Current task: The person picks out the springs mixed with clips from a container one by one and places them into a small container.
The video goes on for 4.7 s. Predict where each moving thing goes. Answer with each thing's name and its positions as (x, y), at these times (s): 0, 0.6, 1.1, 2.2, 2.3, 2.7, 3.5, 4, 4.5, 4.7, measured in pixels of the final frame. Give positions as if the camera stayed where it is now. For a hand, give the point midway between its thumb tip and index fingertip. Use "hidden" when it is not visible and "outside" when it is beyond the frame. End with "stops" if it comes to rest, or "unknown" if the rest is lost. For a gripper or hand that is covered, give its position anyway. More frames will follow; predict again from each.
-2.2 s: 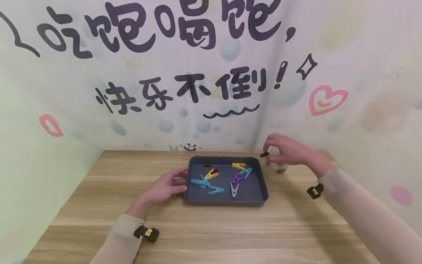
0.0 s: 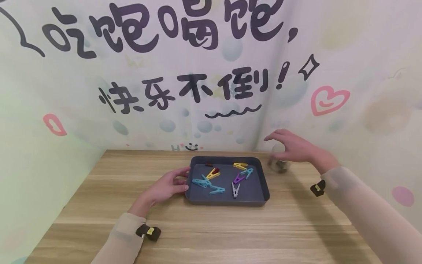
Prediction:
brown spring: (209, 165) (209, 165) (209, 165) (209, 165) (209, 165) (208, 165) (212, 162) (220, 161) (230, 160) (235, 159)
right hand: (268, 148) (248, 150) (230, 151) (208, 162) (208, 163) (207, 165) (214, 163) (222, 162) (231, 161) (235, 160)

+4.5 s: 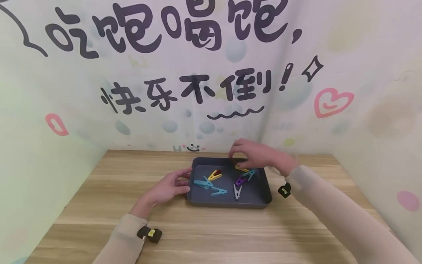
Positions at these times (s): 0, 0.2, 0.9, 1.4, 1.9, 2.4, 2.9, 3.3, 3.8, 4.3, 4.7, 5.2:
brown spring: (232, 161) (237, 160) (252, 157) (266, 155) (280, 152) (287, 151) hidden hidden hidden hidden hidden hidden
right hand: (233, 162) (237, 162) (251, 159) (265, 155) (278, 154) (286, 152) (285, 149) (281, 149) (267, 148) (249, 152) (237, 156) (225, 164)

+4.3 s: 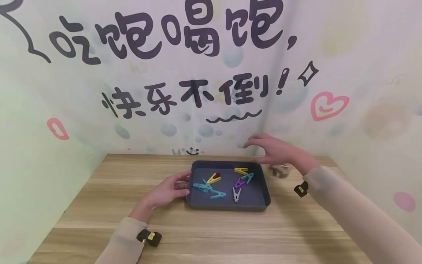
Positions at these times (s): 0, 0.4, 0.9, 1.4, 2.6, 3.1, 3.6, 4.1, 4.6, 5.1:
red spring: (217, 175) (217, 175) (217, 175) (217, 175) (217, 174) (221, 170) (228, 166) (237, 163) (248, 160) (262, 157)
right hand: (247, 154) (235, 159) (224, 166) (219, 171) (219, 176) (223, 170) (230, 167) (239, 165) (250, 160) (263, 159)

